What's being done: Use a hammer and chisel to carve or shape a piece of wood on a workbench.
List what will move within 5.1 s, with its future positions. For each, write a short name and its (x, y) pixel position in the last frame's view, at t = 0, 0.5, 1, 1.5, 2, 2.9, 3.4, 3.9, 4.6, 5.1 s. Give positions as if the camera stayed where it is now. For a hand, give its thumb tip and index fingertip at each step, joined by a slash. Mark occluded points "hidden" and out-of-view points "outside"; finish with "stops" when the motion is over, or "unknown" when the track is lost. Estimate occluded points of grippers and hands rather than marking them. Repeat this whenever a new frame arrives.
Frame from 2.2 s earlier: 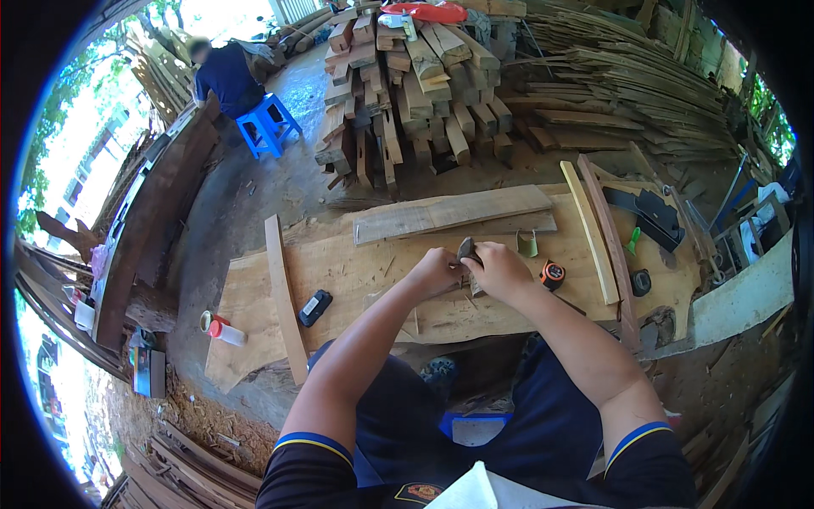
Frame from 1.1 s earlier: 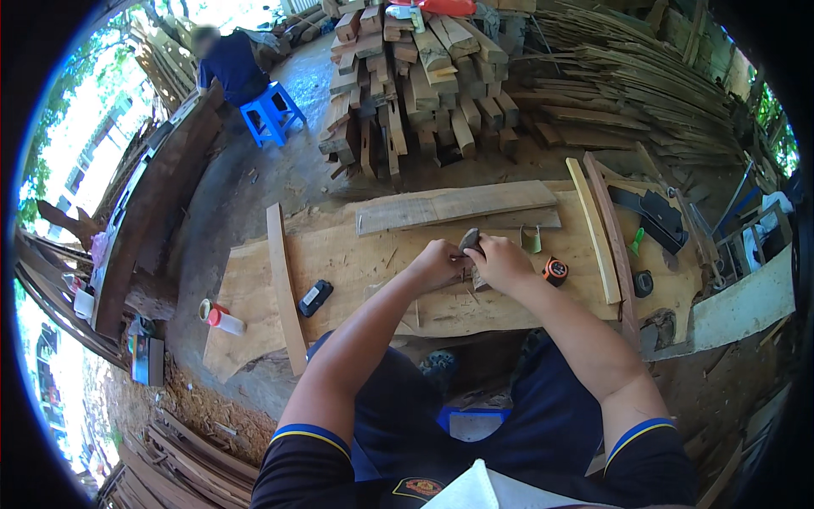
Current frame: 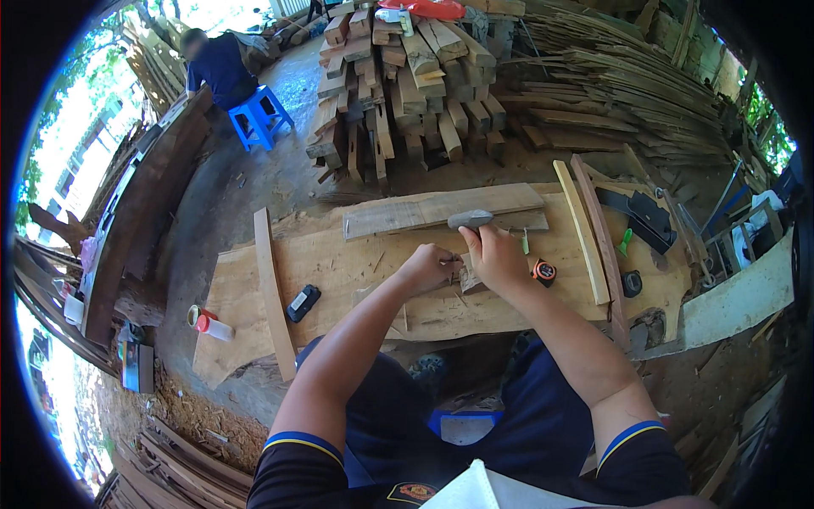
steel hammer with dark handle: (471, 220) (459, 234) (463, 237) (464, 230) (446, 241) (456, 224) (466, 209) (442, 248) (449, 237) (447, 228)
left hand: (459, 266)/(452, 268) (459, 265)/(452, 265) (460, 264)/(451, 266) (463, 265)/(459, 263) (458, 266)/(463, 265) (460, 254)/(456, 251) (465, 258)/(456, 255) (433, 263)/(436, 262) (436, 254)/(436, 257) (438, 252)/(436, 249)
right hand: (462, 235)/(471, 231) (458, 243)/(470, 241) (460, 247)/(472, 247) (458, 243)/(470, 242) (457, 244)/(467, 244) (461, 226)/(473, 228) (460, 229)/(477, 232) (442, 258)/(451, 259) (448, 252)/(455, 255) (442, 245)/(450, 251)

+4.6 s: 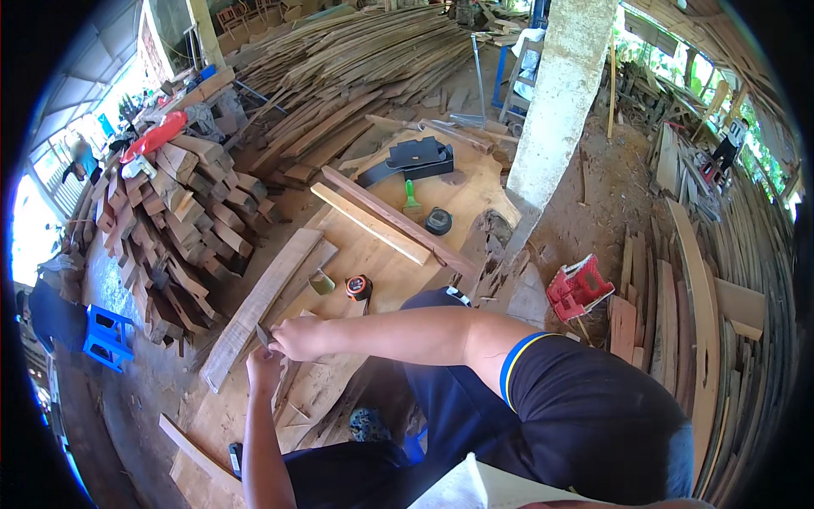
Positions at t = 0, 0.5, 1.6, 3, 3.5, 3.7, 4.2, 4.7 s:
steel hammer with dark handle: (265, 336) (256, 332) (240, 337) (255, 293) (253, 326) (259, 331) (258, 323) (263, 307)
left hand: (277, 350)/(280, 352) (277, 347)/(275, 345) (269, 359)/(261, 353) (288, 334)/(288, 338) (275, 353)/(276, 360) (269, 354)/(268, 354) (264, 351)/(264, 345) (267, 353)/(273, 350)
right hand: (272, 347)/(282, 342) (263, 348)/(275, 344) (248, 350)/(263, 347) (259, 320)/(274, 317) (261, 338)/(278, 334) (269, 344)/(280, 334) (271, 336)/(281, 327) (272, 322)/(284, 318)

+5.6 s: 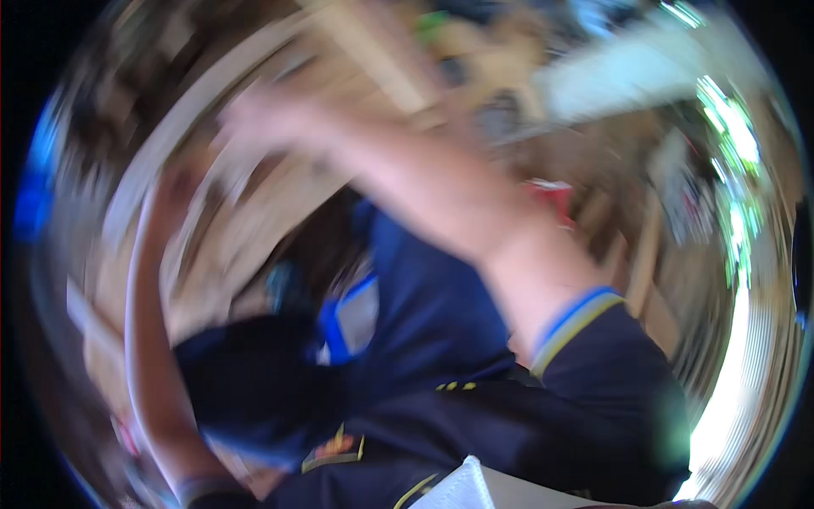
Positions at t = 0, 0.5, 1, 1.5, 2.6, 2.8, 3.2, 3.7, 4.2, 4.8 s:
steel hammer with dark handle: (210, 124) (227, 120) (205, 150) (183, 172) (293, 169) (261, 162) (226, 155) (306, 155) (223, 157) (221, 153)
dark metal chisel: (197, 185) (200, 179) (201, 184) (203, 182) (207, 194) (205, 186) (207, 190) (206, 191) (208, 180) (211, 197)
left hand: (190, 183)/(195, 177) (197, 182)/(203, 177) (201, 183)/(208, 184) (207, 182)/(210, 175) (204, 186)/(211, 183) (206, 186)/(209, 185) (204, 181)/(200, 182) (179, 152)/(187, 161) (186, 137)/(193, 150) (215, 197)/(214, 191)
right hand: (217, 150)/(229, 145) (228, 137)/(238, 117) (205, 151)/(219, 140) (180, 163)/(188, 153) (147, 123)/(174, 115) (171, 167)/(194, 149) (219, 166)/(234, 149) (240, 189)/(241, 175) (245, 187)/(247, 168) (239, 194)/(244, 172)

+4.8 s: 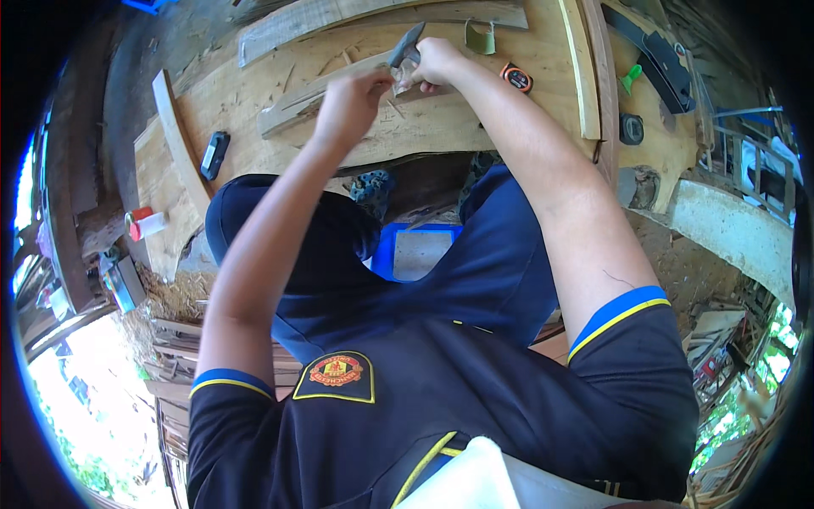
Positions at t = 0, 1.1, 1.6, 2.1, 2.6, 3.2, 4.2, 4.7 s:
steel hammer with dark handle: (406, 46) (490, 118) (491, 122) (491, 127) (483, 114) (482, 123) stops
dark metal chisel: (382, 76) (364, 69) (369, 68) (373, 67) hidden hidden hidden hidden
left hand: (386, 79)/(387, 74) (382, 72)/(372, 62) (383, 74)/(372, 63) (390, 73)/(384, 63) (391, 66)/(391, 63) stops
right hand: (399, 88)/(414, 75) (439, 3)/(451, 15) (440, 7)/(453, 17) (436, 13)/(454, 27) (390, 23)/(402, 28) (385, 31)/(401, 38) stops

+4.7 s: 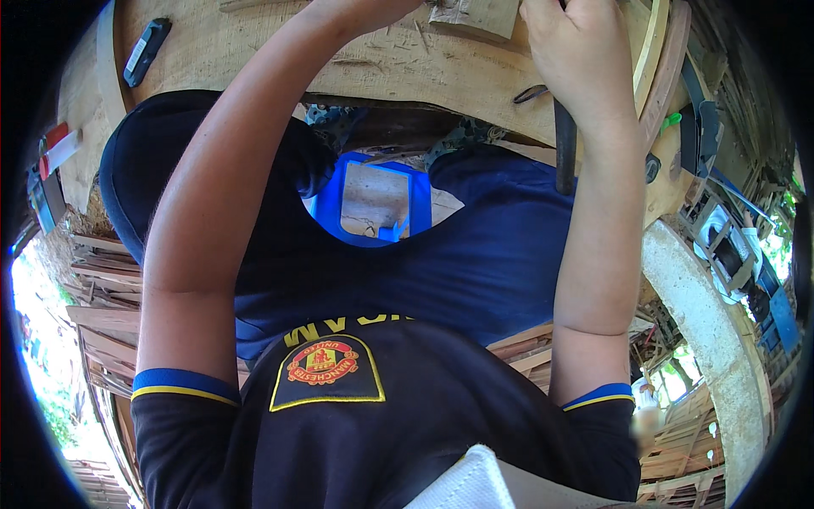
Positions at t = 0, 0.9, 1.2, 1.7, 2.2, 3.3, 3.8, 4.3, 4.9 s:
steel hammer with dark handle: (565, 140) outside outside outside outside (579, 161) (573, 161) hidden hidden
left hand: outside outside outside (467, 6)/(457, 4) (471, 7)/(462, 4) outside outside outside outside

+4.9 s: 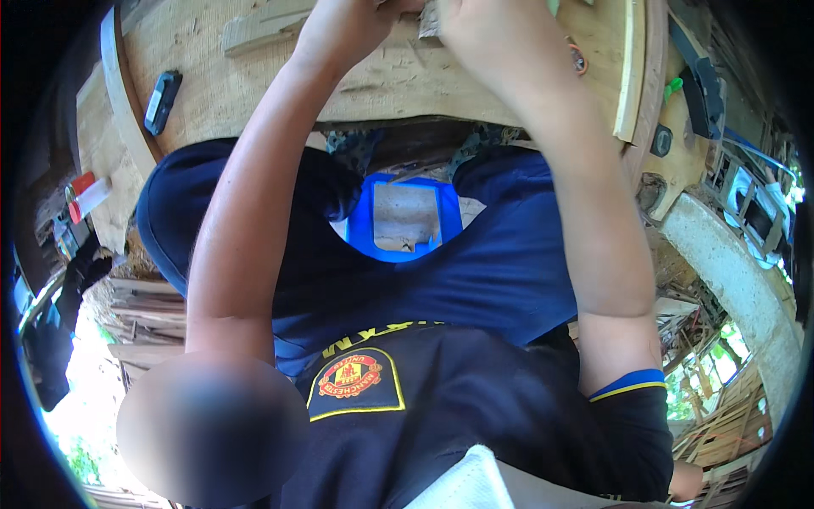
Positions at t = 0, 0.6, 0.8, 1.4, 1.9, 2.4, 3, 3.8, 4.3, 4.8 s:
steel hammer with dark handle: hidden hidden (547, 134) (555, 140) (563, 136) (580, 135) (572, 139) (551, 131) (534, 126) (570, 142)
dark metal chisel: hidden hidden hidden hidden (363, 1) (391, 5) (383, 8) (391, 2) (376, 3) (366, 4)
left hand: outside outside outside outside outside outside outside (416, 1)/outside outside outside

